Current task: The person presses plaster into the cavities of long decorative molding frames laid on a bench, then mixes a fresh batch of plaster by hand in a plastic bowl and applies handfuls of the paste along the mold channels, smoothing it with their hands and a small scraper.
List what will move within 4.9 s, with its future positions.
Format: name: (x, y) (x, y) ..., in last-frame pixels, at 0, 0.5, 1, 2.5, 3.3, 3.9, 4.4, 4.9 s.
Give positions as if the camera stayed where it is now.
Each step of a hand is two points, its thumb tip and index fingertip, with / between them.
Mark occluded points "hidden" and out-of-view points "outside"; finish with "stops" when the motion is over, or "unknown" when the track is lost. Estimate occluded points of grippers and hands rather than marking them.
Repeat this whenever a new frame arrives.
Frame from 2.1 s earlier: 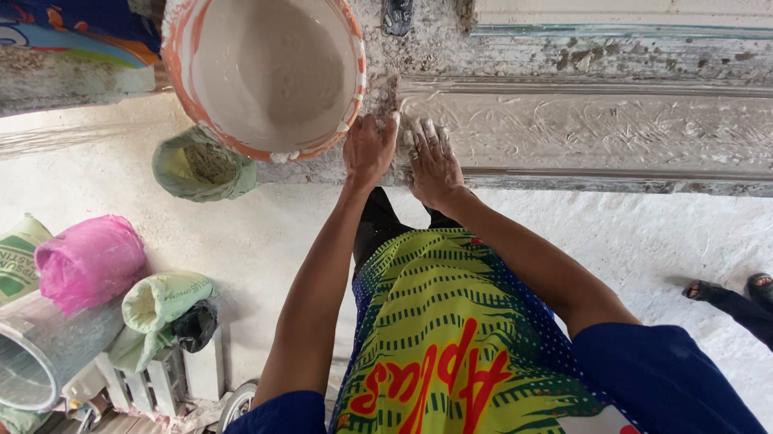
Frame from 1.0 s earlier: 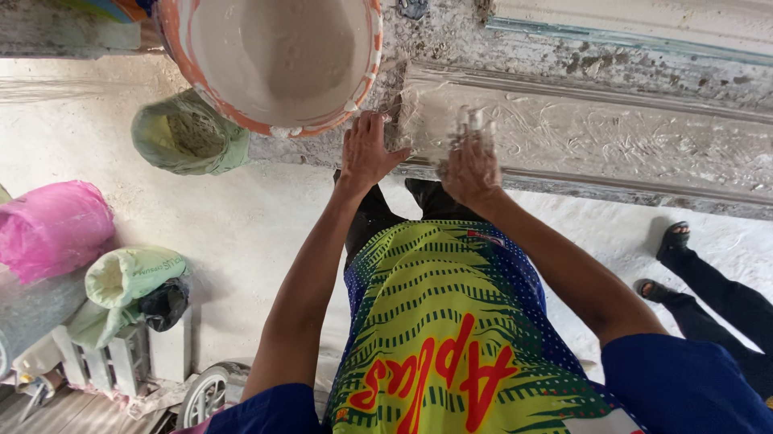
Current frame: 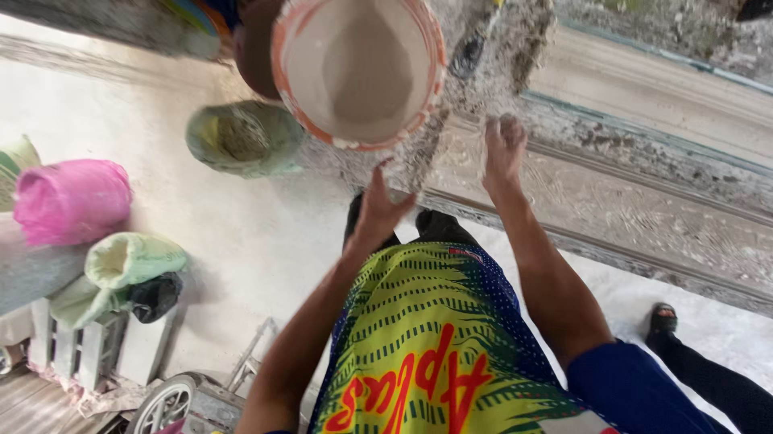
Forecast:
orange plastic plaster bucket: (359, 65) (358, 53) (364, 56) (372, 91) (373, 99) (376, 94) (374, 94) (377, 109)
left hand: (414, 188)/(391, 152) (327, 97)/(289, 82) (320, 67)/(313, 45) (318, 84)/(315, 63) (314, 86)/(309, 70) (312, 80)/(313, 62) (311, 81)/(316, 62) (303, 85)/(305, 70)
right hand: (486, 114)/(488, 118) (406, 86)/(407, 88) (351, 112)/(356, 111) (373, 131)/(380, 134) (347, 121)/(355, 125) (383, 128)/(391, 132) (400, 144)/(410, 147) (333, 141)/(345, 141)

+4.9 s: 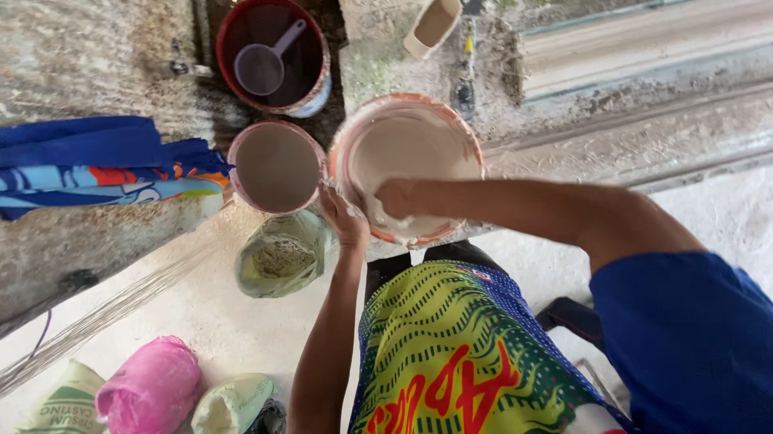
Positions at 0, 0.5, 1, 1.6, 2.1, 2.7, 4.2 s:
orange plastic plaster bucket: (406, 169) (408, 173) (405, 174) (407, 171) (401, 182) (402, 167) (458, 150)
left hand: (330, 183)/(320, 169) (342, 198)/(345, 198) (332, 202)/(333, 189) (338, 194)/(341, 189) (333, 201)/(331, 191) (344, 173)/(334, 180) (444, 179)/(447, 191)
right hand: (372, 211)/(380, 205) (380, 210)/(390, 212) (365, 227)/(375, 221) (357, 199)/(370, 203) (387, 177)/(402, 183) (457, 157)/(470, 162) (476, 122)/(480, 121)

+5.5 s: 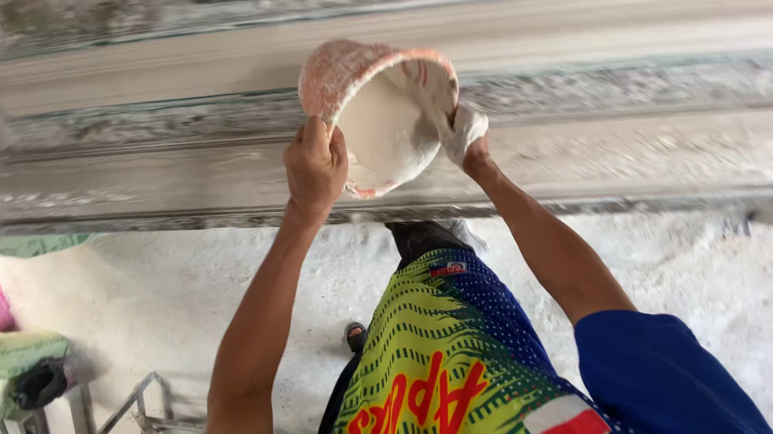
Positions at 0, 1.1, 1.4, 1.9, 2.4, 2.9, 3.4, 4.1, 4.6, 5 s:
orange plastic plaster bucket: (379, 117) outside outside outside (594, 61) (272, 104) (16, 134) outside outside outside
left hand: (333, 126)/(324, 132) outside outside outside (591, 104)/(587, 92) (269, 151)/(258, 151) (21, 183)/(9, 183) outside outside outside
right hand: (430, 111)/(444, 121) outside outside outside (626, 75)/(630, 95) (317, 89)/(341, 104) (74, 113)/(104, 115) outside outside outside

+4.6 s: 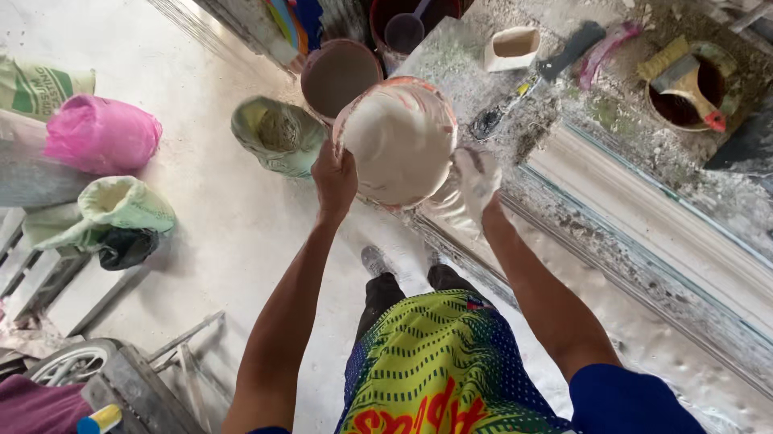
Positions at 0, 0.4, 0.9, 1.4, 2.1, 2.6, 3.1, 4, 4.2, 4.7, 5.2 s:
orange plastic plaster bucket: (395, 142) (390, 151) (384, 150) (380, 146) (388, 182) (400, 191) (421, 184) (394, 163) (410, 169) (434, 155) (434, 173)
left hand: (346, 151)/(341, 151) (344, 153)/(336, 156) (335, 156)/(319, 130) (326, 153)/(323, 134) (338, 163)/(340, 157) (354, 170)/(365, 152) (373, 167)/(378, 150) (335, 168)/(336, 154) (355, 165)/(354, 161) (393, 137)/(392, 121) (389, 156)/(390, 135)
right hand: (462, 152)/(456, 149) (416, 182)/(413, 178) (433, 181)/(427, 181) (436, 176)/(429, 177) (369, 125)/(367, 124) (394, 164)/(394, 164) (378, 161)/(365, 159) (646, 337)/(635, 333) (667, 320)/(660, 320) (432, 127)/(434, 131) (415, 161)/(417, 165)

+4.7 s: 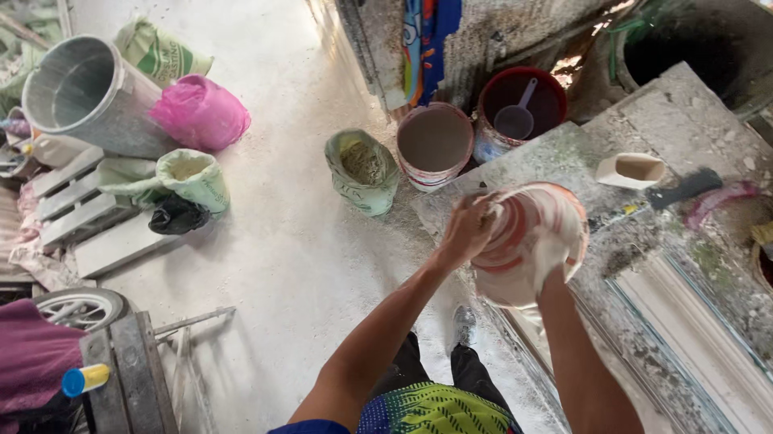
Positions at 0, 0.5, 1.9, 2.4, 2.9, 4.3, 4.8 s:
orange plastic plaster bucket: (528, 244) (520, 259) (527, 282) (509, 256) (525, 276) (504, 251) (502, 253)
left hand: (492, 213)/(495, 198) (481, 229)/(488, 209) (508, 261)/(524, 245) (472, 221)/(482, 207) (517, 248)/(525, 235) (457, 225)/(463, 210) (464, 217)/(473, 207)
right hand: (525, 214)/(524, 218) (495, 239)/(494, 242) (475, 251)/(467, 256) (560, 323)/(549, 324) (530, 241)/(527, 249) (558, 286)/(542, 282) (435, 264)/(428, 255)

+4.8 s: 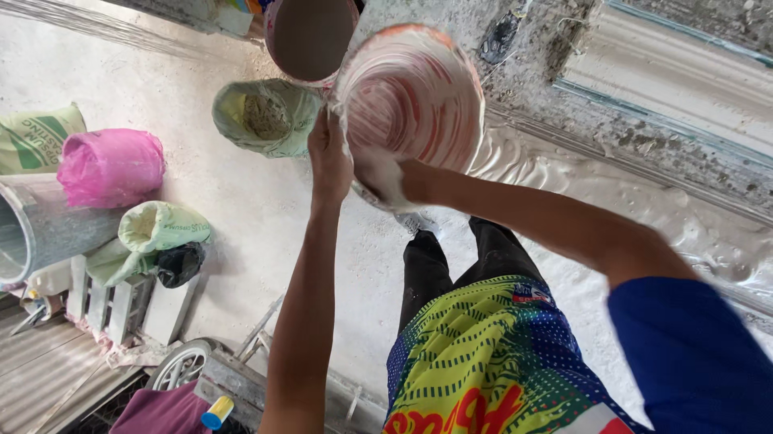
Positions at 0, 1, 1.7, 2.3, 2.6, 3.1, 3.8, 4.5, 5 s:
orange plastic plaster bucket: (407, 116) (426, 137) (434, 120) (435, 126) (432, 109) (428, 100) (359, 97) outside outside
left hand: (337, 108)/(343, 86) (387, 125)/(385, 104) (398, 92)/(401, 63) (397, 103)/(401, 80) (399, 93)/(396, 70) (369, 90)/(362, 72) (282, 124)/(292, 96) outside outside
right hand: (358, 171)/(347, 167) (391, 126)/(396, 130) (484, 132)/(481, 136) (433, 108)/(426, 121) (444, 145)/(434, 157) (489, 76)/(492, 80) (518, 115)/(513, 116) (571, 94)/(568, 106) outside

